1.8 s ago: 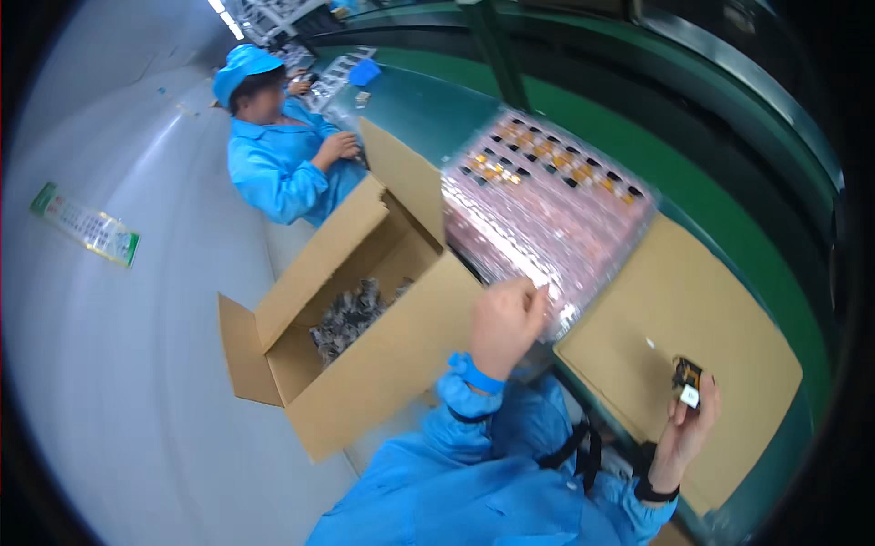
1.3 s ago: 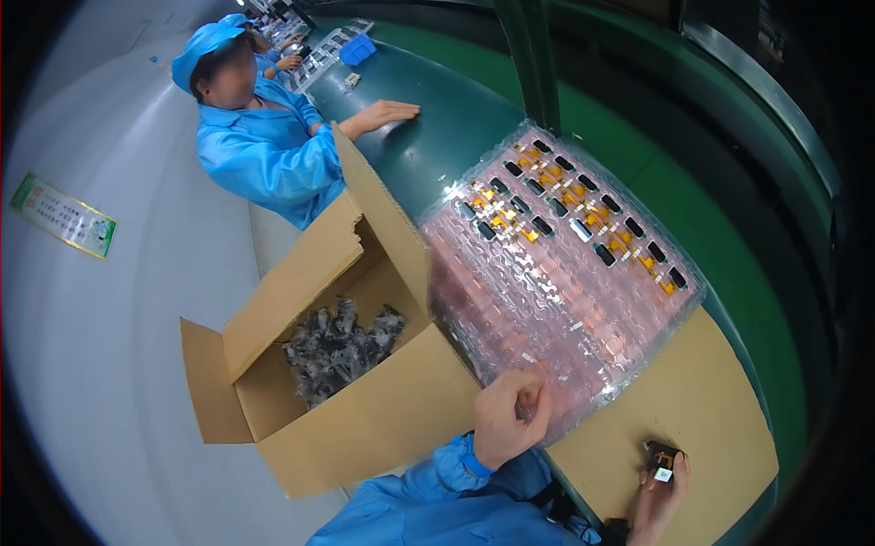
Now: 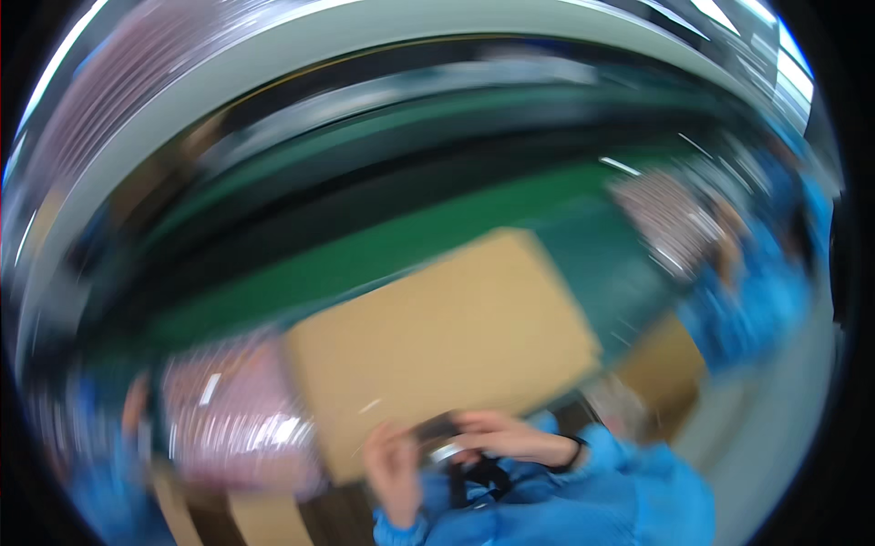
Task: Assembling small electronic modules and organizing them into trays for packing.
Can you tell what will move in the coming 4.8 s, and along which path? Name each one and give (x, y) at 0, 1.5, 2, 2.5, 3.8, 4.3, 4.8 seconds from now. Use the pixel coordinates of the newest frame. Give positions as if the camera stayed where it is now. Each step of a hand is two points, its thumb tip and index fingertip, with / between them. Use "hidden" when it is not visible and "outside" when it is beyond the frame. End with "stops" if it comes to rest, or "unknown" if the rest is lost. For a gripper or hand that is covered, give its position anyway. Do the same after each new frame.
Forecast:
black electronic module with orange flex cable: (436, 434) (462, 477) (404, 513) (320, 537) (454, 409) (483, 402) (481, 372)
left hand: (405, 446)/(384, 425) (441, 474)/(434, 463) (397, 512)/(394, 501) (322, 536)/(319, 526) (444, 413)/(437, 391) (467, 402)/(462, 401) (464, 368)/(457, 358)
right hand: (453, 441)/(438, 434) (474, 474)/(472, 481) (415, 509)/(412, 508) (186, 537)/(175, 518) (573, 371)/(574, 369) (604, 377)/(590, 355) (493, 358)/(486, 365)

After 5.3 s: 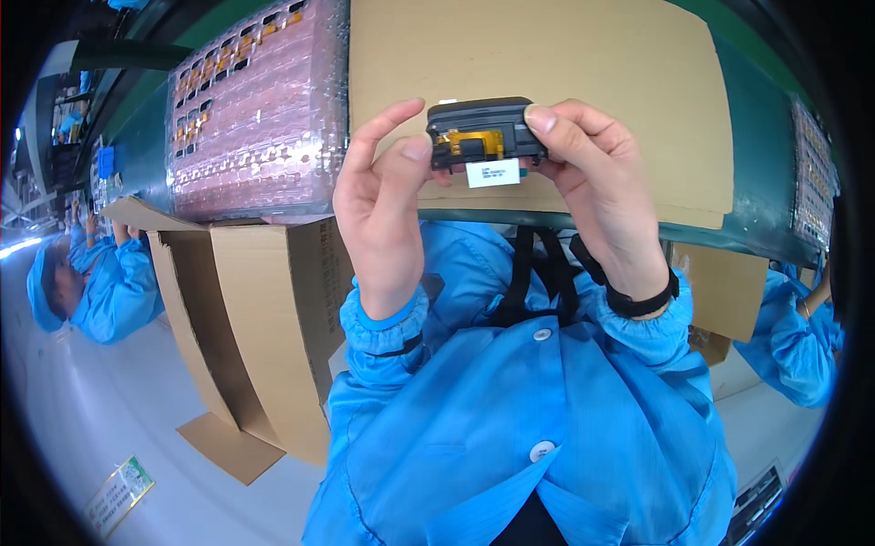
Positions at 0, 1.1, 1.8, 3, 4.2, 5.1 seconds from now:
black electronic module with orange flex cable: (484, 132) (478, 145) (472, 140) (466, 135) (481, 139) (462, 144)
left hand: (415, 142)/(414, 101) (436, 144)/(422, 137) (428, 142)/(417, 132) (456, 160)/(451, 154) (350, 137)/(347, 131) (438, 146)/(420, 131)
right hand: (546, 112)/(531, 132) (481, 166)/(466, 187) (476, 157)/(466, 168) (474, 161)/(472, 178) (480, 158)/(484, 176) (548, 169)/(553, 174)

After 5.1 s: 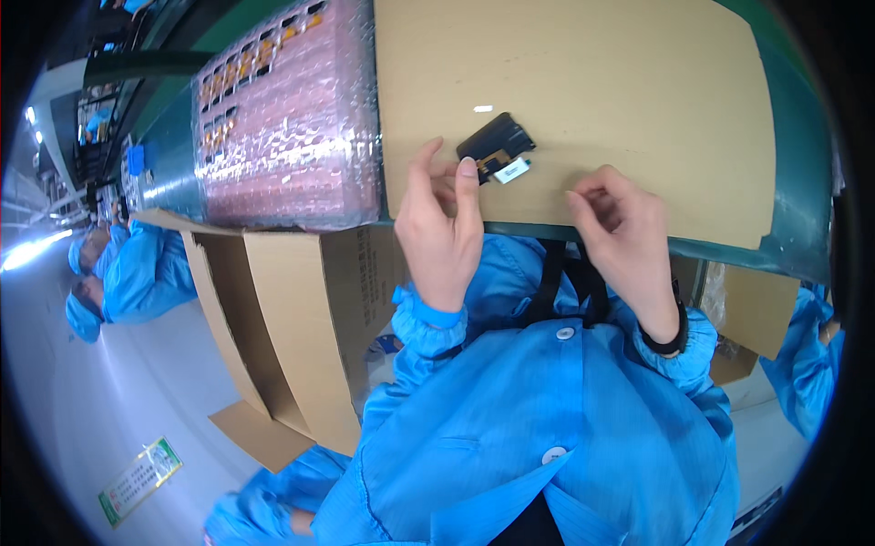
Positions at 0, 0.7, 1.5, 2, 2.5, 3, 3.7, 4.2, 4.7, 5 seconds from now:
black electronic module with orange flex cable: (495, 145) (515, 156) (516, 134) (523, 118) outside outside stops
stack of flat cardboard sheets: (581, 109) (581, 109) (581, 109) (581, 109) (581, 109) (593, 100) (633, 173) (690, 326) (712, 427) (715, 431)
left hand: (461, 168)/(443, 150) (510, 182)/(499, 145) (555, 179)/(518, 146) (584, 154)/(518, 112) (393, 243)/(419, 239) (398, 220)/(350, 187) (525, 145)/(459, 119) (742, 302)/(759, 256) (716, 338)/(733, 328) (699, 335)/(719, 329)
right hand: (576, 196)/(581, 202) (592, 232)/(593, 213) (600, 190)/(606, 179) (624, 137)/(622, 145) unknown

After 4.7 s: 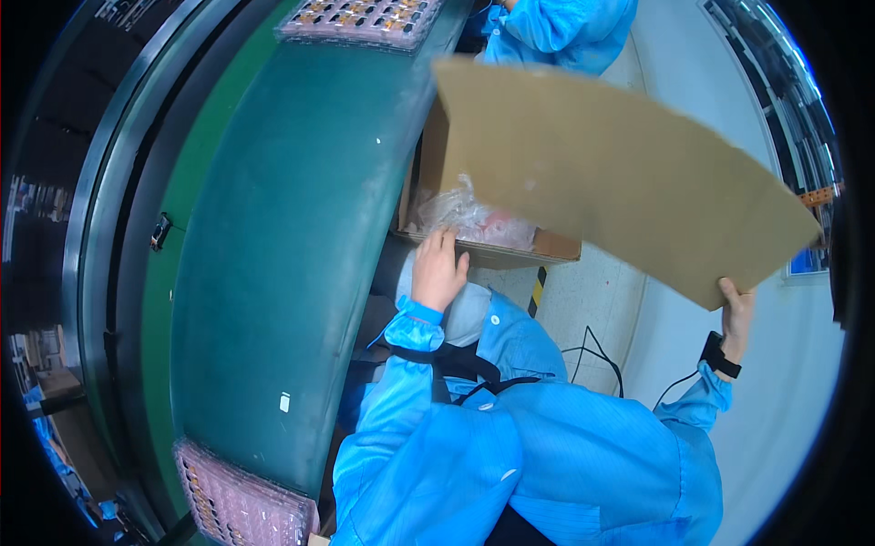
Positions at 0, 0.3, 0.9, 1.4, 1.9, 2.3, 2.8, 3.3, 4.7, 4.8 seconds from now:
stack of flat cardboard sheets: (629, 177) (634, 172) (670, 182) (639, 219) (609, 136) (622, 123) (675, 122) (638, 94) (190, 305) (193, 309)
left hand: (463, 256)/(454, 230) (472, 262)/(469, 234) (471, 288)/(469, 256) (455, 300)/(450, 268) (451, 297)/(446, 267) (467, 283)/(462, 249) (471, 281)/(469, 246) (400, 325)/(396, 300) (208, 477)/(184, 478) (211, 485)/(184, 484)
right hand: (727, 281)/(732, 262) (715, 267)/(717, 259) (741, 285)/(738, 279) (722, 300)/(724, 287) (755, 269)/(759, 241) (759, 239)/(759, 215) (776, 227)/(776, 217) (796, 232)/(795, 201) (271, 248)/(247, 174) (299, 248)/(272, 169)

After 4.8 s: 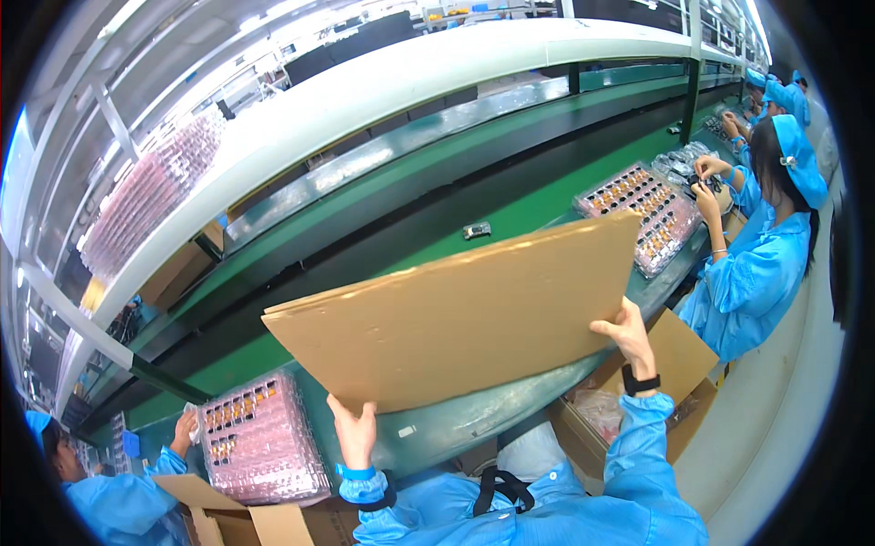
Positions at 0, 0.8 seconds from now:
stack of flat cardboard sheets: (472, 317) (330, 56)
left hand: (367, 404)/(336, 386) (316, 542)/(280, 515)
right hand: (592, 329)/(595, 294) (396, 88)/(371, 92)

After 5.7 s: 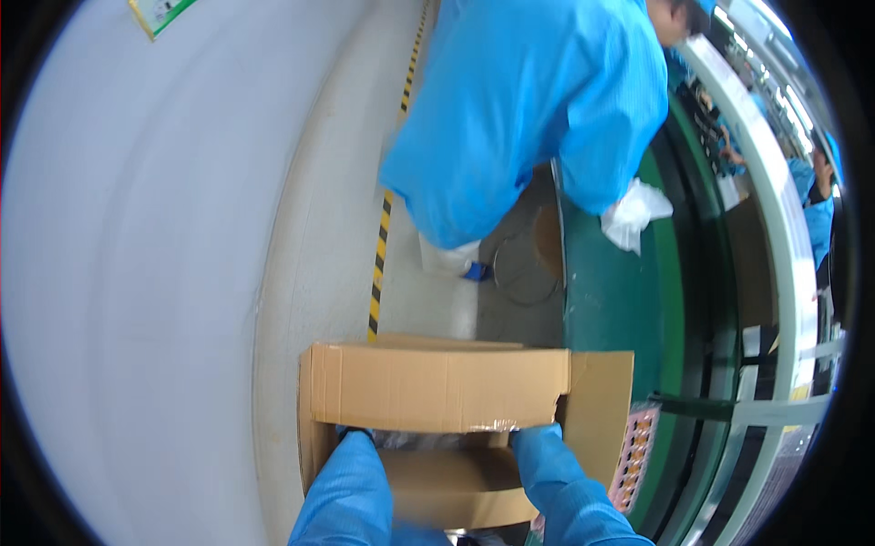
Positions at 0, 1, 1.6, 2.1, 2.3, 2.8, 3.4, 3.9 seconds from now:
cardboard divider with bagged black parts: (417, 440) (422, 454) (416, 464) (398, 463) (395, 455) (390, 451) (384, 444) (386, 429)
right hand: (515, 409)/(519, 397) (494, 402)/(493, 387) (483, 410)/(482, 393) (480, 428)/(479, 410) (485, 423)/(483, 410) (478, 415)/(475, 400) (463, 417)/(468, 408) (474, 405)/(482, 388)

